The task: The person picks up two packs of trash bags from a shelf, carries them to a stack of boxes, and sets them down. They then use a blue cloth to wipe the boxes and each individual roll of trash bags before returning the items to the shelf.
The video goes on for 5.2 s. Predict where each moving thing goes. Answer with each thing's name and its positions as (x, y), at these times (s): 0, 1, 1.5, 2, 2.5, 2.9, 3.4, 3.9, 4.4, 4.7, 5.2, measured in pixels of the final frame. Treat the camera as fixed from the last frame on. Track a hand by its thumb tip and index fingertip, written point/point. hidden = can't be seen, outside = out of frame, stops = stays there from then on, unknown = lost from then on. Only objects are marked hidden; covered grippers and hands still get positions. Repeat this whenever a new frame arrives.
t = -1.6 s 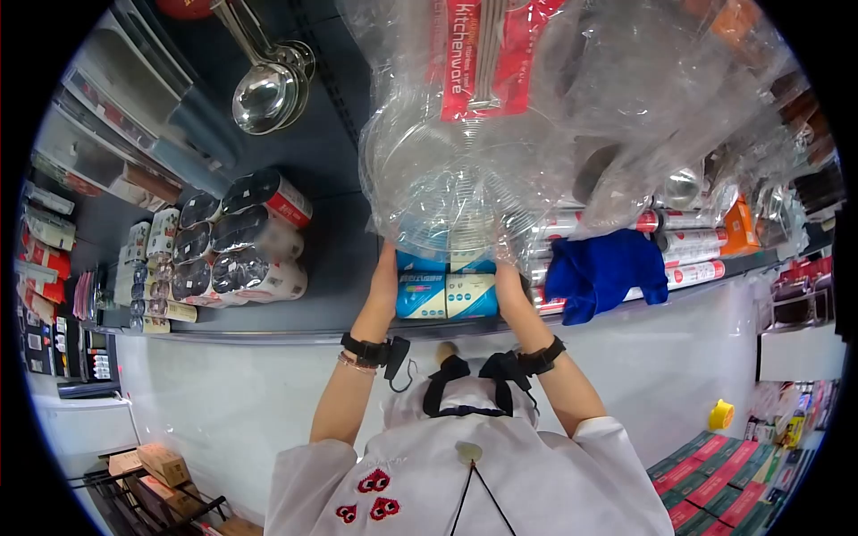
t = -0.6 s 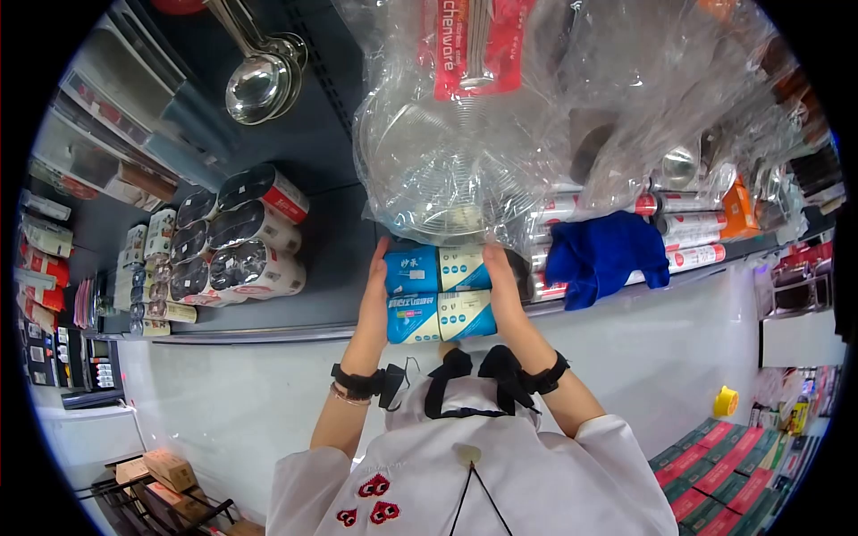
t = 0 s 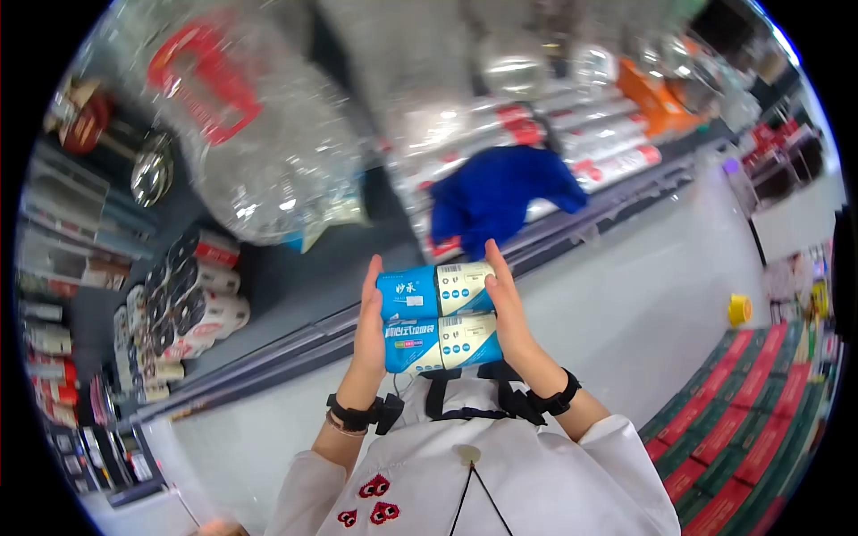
blue and white trash bag pack: (438, 318) (695, 361) (738, 310) (773, 302) (789, 293) (805, 298) (814, 324) (809, 350) (811, 359) (811, 370) (805, 371)
left hand: (374, 285)/(375, 255) (715, 336)/(715, 316) (751, 286)/(747, 276) (786, 286)/(782, 281) (799, 280)/(795, 278) (812, 289)/(811, 288) (821, 319)/(819, 320) (816, 351)/(812, 356) (816, 358)/(814, 363) (815, 368)/(813, 373) (809, 372)/(805, 375)
right hand: (486, 273)/(492, 238) (722, 374)/(724, 364) (757, 322)/(756, 321) (785, 315)/(783, 318) (798, 304)/(795, 307) (812, 310)/(809, 316) (817, 337)/(814, 343) (810, 363)/(806, 371) (812, 370)/(808, 380) (811, 382)/(808, 392) (807, 384)/(804, 393)

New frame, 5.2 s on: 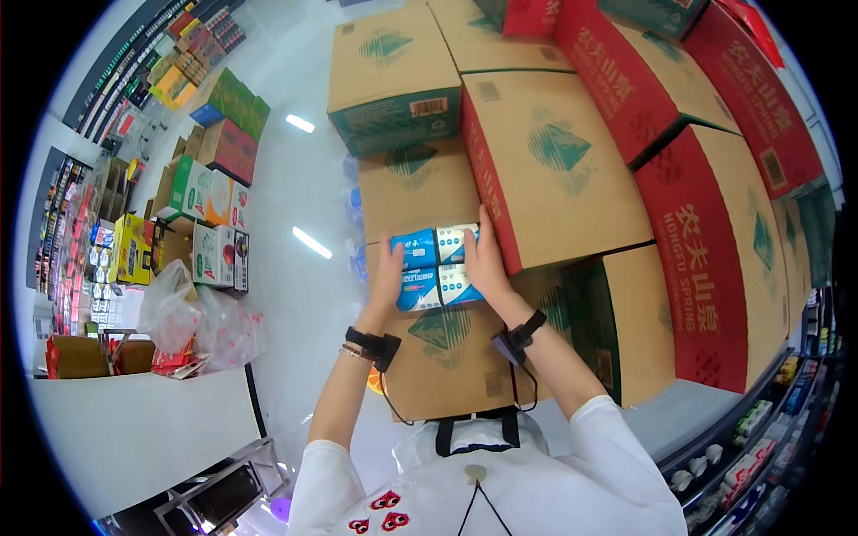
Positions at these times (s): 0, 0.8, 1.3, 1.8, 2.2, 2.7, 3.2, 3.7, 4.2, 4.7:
blue and white trash bag pack: (437, 267) (443, 284) stops
left hand: (401, 239)/(393, 225) (519, 432)/(526, 425) (646, 472)/(647, 467) (626, 424)/(619, 419) (699, 415)/(694, 413) (715, 414)/(714, 415) (742, 399)/(739, 398) (769, 441)/(768, 441) (764, 484)/(762, 484) (757, 501)/(753, 504)
right hand: (467, 227)/(479, 205) (585, 403)/(578, 400) (657, 480)/(656, 474) (654, 488)/(651, 486) (628, 524)/(627, 522) (672, 494)/(670, 496) (735, 460)/(733, 459) (762, 475)/(762, 478) (759, 492)/(751, 504) (748, 501)/(739, 509)

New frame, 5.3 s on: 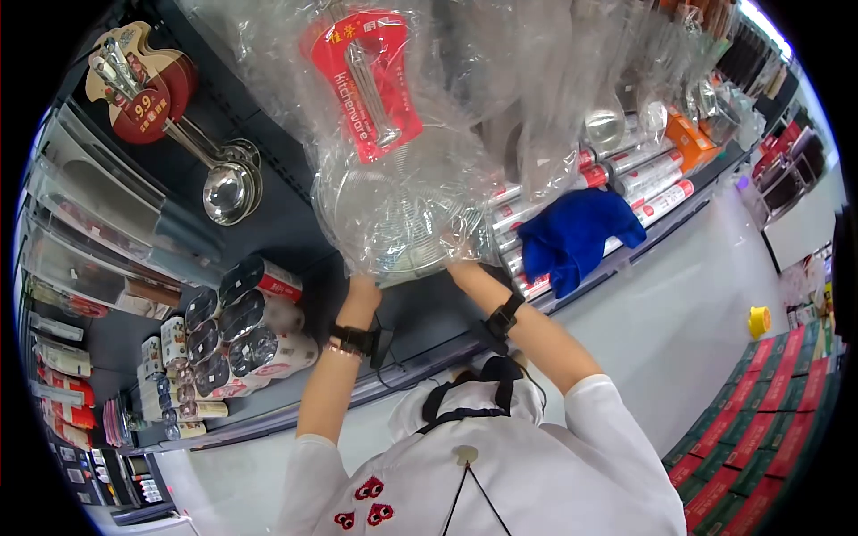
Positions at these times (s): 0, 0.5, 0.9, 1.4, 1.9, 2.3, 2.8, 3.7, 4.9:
blue and white trash bag pack: (409, 261) (413, 298) (477, 315) (681, 340) (739, 340) (768, 291) (793, 288) (820, 297) (824, 350)
left hand: (369, 235)/(376, 231) (378, 305)/(369, 281) (443, 330)/(422, 299) (659, 341)/(651, 299) (730, 331)/(726, 303) (763, 279)/(757, 262) (790, 276)/(786, 264) (819, 284)/(817, 283) (829, 342)/(826, 346)
right hand: (422, 234)/(433, 218) (445, 290)/(455, 265) (509, 336)/(527, 295) (685, 370)/(704, 346) (734, 367)/(746, 361) (767, 314)/(775, 314) (791, 303)/(796, 309) (819, 305)/(822, 314) (825, 353)/(822, 363)

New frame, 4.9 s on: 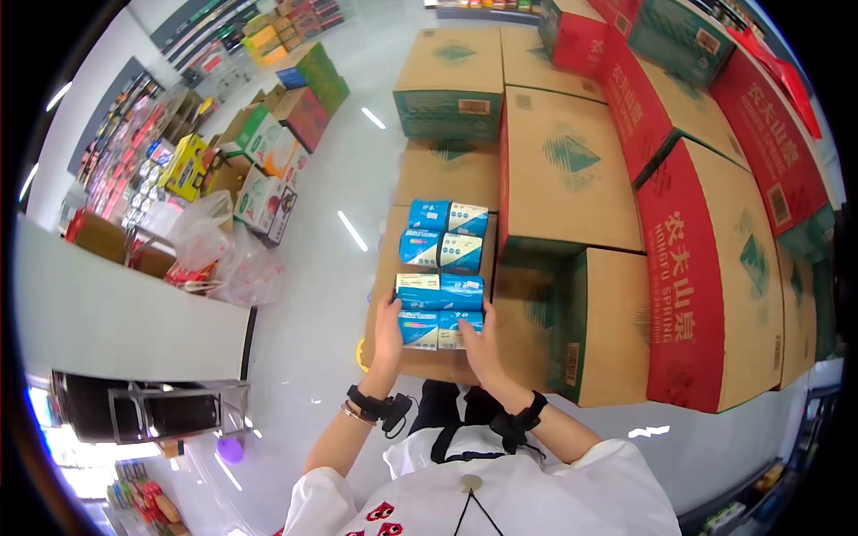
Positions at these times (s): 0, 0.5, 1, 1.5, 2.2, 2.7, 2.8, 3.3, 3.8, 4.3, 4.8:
left hand: (397, 297)/(399, 283) (399, 301)/(387, 278) (398, 333)/(384, 287) (568, 490)/(589, 491) (662, 501)/(668, 499) (703, 520)/(703, 521) (707, 526)/(706, 527) (734, 515)/(734, 515) (757, 506)/(756, 506) unknown
right hand: (462, 318)/(479, 295) (463, 312)/(487, 293) (478, 353)/(508, 331) (560, 510)/(571, 500) outside outside outside unknown

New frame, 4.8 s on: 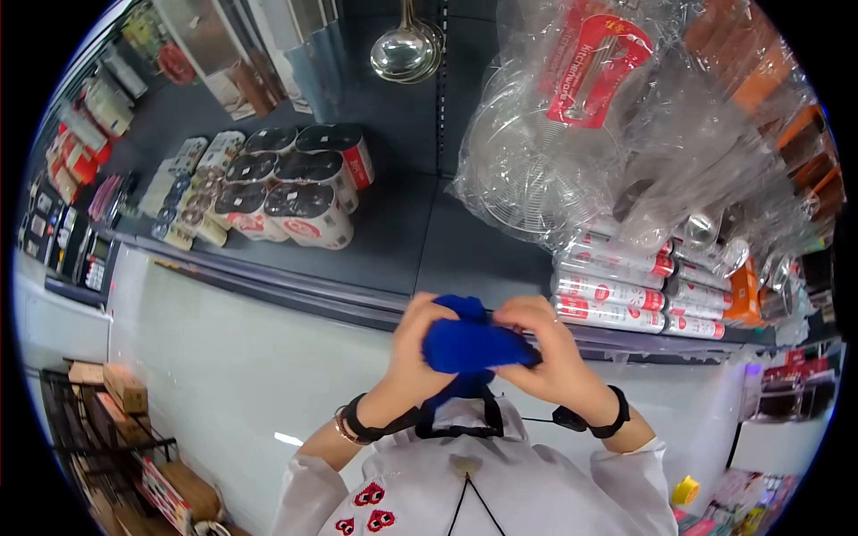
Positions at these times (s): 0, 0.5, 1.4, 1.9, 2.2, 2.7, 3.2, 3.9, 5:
blue cloth: (469, 344) (427, 251) (426, 195) (456, 184) (460, 183) (470, 264) (404, 236) (422, 133) (419, 155)
left hand: (473, 351)/(457, 308) (364, 269)/(358, 248) (408, 212)/(410, 181) (462, 204)/(459, 178) (483, 223)/(494, 201) (419, 288)/(445, 278) (380, 278)/(391, 254) (405, 127)/(407, 110) (400, 148)/(390, 127)
right hand: (495, 357)/(496, 312) (495, 307)/(489, 268) (436, 227)/(431, 204) (510, 219)/(512, 195) (514, 226)/(519, 202) (480, 315)/(476, 292) (416, 268)/(415, 247) (442, 134)/(449, 129) (408, 176)/(405, 152)

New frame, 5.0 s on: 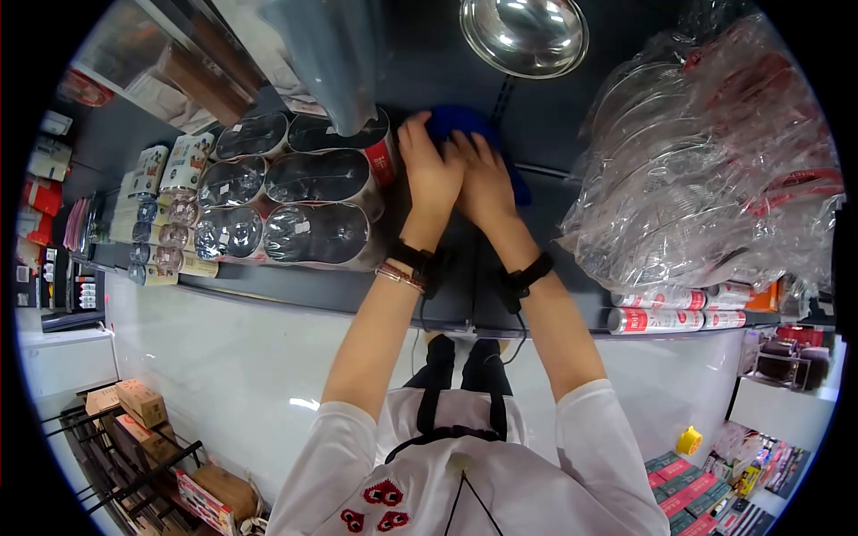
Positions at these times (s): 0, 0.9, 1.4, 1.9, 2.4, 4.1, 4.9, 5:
blue cloth: (469, 145) (494, 287) (601, 425) (642, 489) (669, 497) (738, 483) (738, 503) (735, 508)
left hand: (445, 138)/(428, 108) (482, 283)/(475, 246) (603, 419)/(613, 389) (649, 480)/(659, 465) (689, 470)/(690, 466) (752, 461)/(753, 462) (759, 507)/(760, 507) (748, 509)/(747, 512)
right hand: (450, 169)/(445, 137) (489, 291)/(507, 262) (598, 424)/(616, 402) (634, 504)/(633, 504) (654, 518)/(651, 522) (738, 481)/(738, 482) (740, 501)/(739, 501) (737, 506)/(736, 506)

